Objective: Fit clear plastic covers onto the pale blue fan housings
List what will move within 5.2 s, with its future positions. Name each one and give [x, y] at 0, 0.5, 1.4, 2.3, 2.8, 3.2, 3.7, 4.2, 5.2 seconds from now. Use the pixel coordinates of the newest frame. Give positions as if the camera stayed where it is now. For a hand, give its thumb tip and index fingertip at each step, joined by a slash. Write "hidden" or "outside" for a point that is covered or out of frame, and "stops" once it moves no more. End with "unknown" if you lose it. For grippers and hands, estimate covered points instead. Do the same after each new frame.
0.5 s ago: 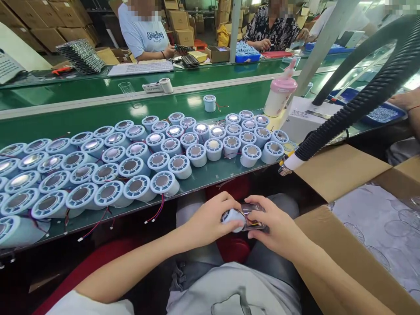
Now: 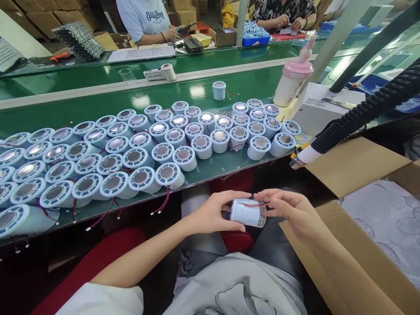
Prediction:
pale blue fan housing: [245, 212] [248, 217] [249, 221] [223, 213] [207, 235] [210, 237] [208, 245] [206, 244] [221, 240]
clear plastic cover: [255, 214] [257, 219] [258, 223] [282, 216] [245, 250] [243, 249] [239, 260] [245, 270] [246, 227]
left hand: [248, 234]/[252, 196] [250, 243]/[255, 197] [245, 250]/[259, 204] [227, 238]/[225, 201] [212, 247]/[208, 226] [215, 250]/[214, 233] [214, 257]/[212, 236] [214, 262]/[208, 231] [227, 217]/[228, 231]
right hand: [266, 204]/[263, 209] [263, 234]/[259, 209] [268, 207]/[259, 214] [291, 209]/[280, 209] [236, 235]/[231, 238] [228, 235]/[226, 247] [219, 240]/[233, 259] [232, 233]/[231, 249] [247, 237]/[228, 224]

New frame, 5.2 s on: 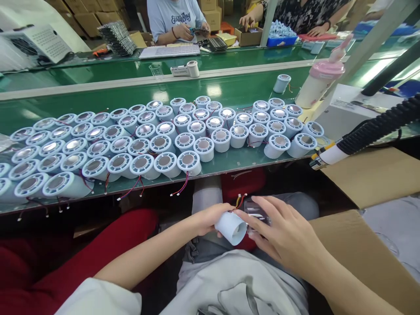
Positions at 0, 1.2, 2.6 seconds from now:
pale blue fan housing: [231, 227] [246, 212] [253, 220]
left hand: [239, 207]/[238, 220] [248, 232]/[249, 193] [246, 248]/[261, 206]
right hand: [258, 226]/[241, 212] [260, 229]/[257, 211] [265, 199]/[257, 216]

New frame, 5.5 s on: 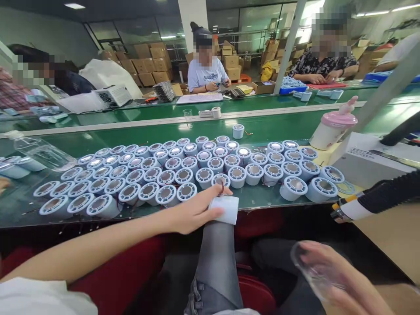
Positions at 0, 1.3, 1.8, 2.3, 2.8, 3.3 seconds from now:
pale blue fan housing: [224, 210] [273, 258] [277, 263] [277, 266] [277, 270] [277, 264]
clear plastic cover: [316, 271] [283, 259] [288, 262] [286, 265] [287, 268] [286, 263]
left hand: [227, 212]/[233, 201] [277, 281]/[279, 238] [273, 300]/[285, 243] [270, 302]/[287, 246] [269, 304]/[290, 252] [276, 295]/[284, 246]
right hand: [331, 281]/[308, 252] [285, 289]/[283, 262] [292, 283]/[289, 254] [296, 263]/[288, 256] [293, 244]/[277, 263] [310, 261]/[279, 254]

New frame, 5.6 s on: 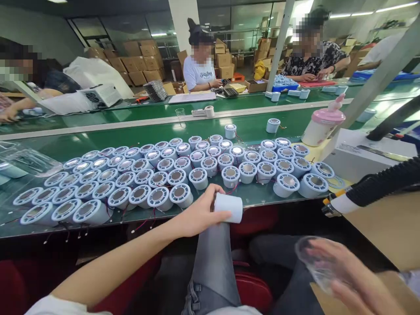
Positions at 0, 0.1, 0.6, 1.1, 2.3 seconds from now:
pale blue fan housing: [228, 208] [236, 223] [253, 248] [260, 250] [266, 260]
clear plastic cover: [322, 265] [288, 256] [277, 255] [269, 253] [274, 263]
left hand: [234, 212]/[226, 197] [236, 224]/[233, 213] [264, 271]/[263, 233] [265, 276]/[267, 232] [259, 297]/[275, 240]
right hand: [323, 275]/[309, 244] [293, 272]/[280, 241] [269, 265]/[269, 269] [276, 264]/[273, 253] [284, 258]/[276, 247]

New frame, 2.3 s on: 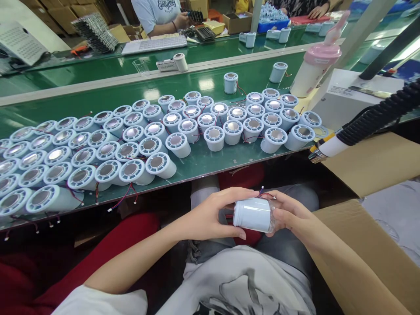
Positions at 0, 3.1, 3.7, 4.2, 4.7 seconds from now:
pale blue fan housing: [252, 214] [248, 78] stops
pale blue fan housing: [214, 138] [222, 172] [232, 216] [242, 205] [248, 204]
clear plastic cover: [261, 216] [248, 81] stops
clear plastic cover: hidden [361, 199] [255, 197] [256, 209] [257, 206]
left hand: [246, 243]/[260, 194] [221, 164]/[225, 167] [244, 208]/[243, 215] [251, 233]/[251, 193] [250, 215]/[249, 186]
right hand: [268, 208]/[260, 200] [364, 188]/[342, 205] [258, 208]/[246, 200] [258, 202]/[262, 215] [263, 218]/[253, 201]

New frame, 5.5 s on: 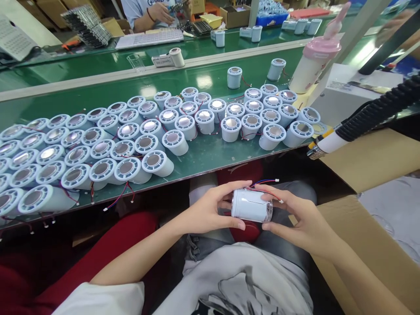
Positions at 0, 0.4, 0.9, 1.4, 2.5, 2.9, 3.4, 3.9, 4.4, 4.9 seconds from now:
pale blue fan housing: [249, 206] [250, 210] [253, 214] [251, 217] [162, 184] [58, 147] [67, 141] stops
pale blue fan housing: [175, 143] [175, 143] [175, 143] [175, 143] [175, 143] [175, 143] [172, 144] [219, 205] [235, 197] [246, 201]
clear plastic cover: [259, 207] [259, 211] [261, 216] [260, 219] hidden hidden hidden [252, 188] [258, 201] [254, 202]
left hand: [248, 231]/[253, 183] [252, 236]/[254, 190] [252, 241]/[257, 193] [249, 247]/[256, 196] [168, 196]/[154, 169] [75, 149]/[51, 145] [191, 142]/[169, 145] [226, 185]/[229, 194] [249, 214]/[245, 188] [248, 222]/[250, 184]
right hand: [263, 222]/[259, 190] [268, 220]/[255, 214] [268, 222]/[254, 220] [267, 226]/[256, 222] unknown

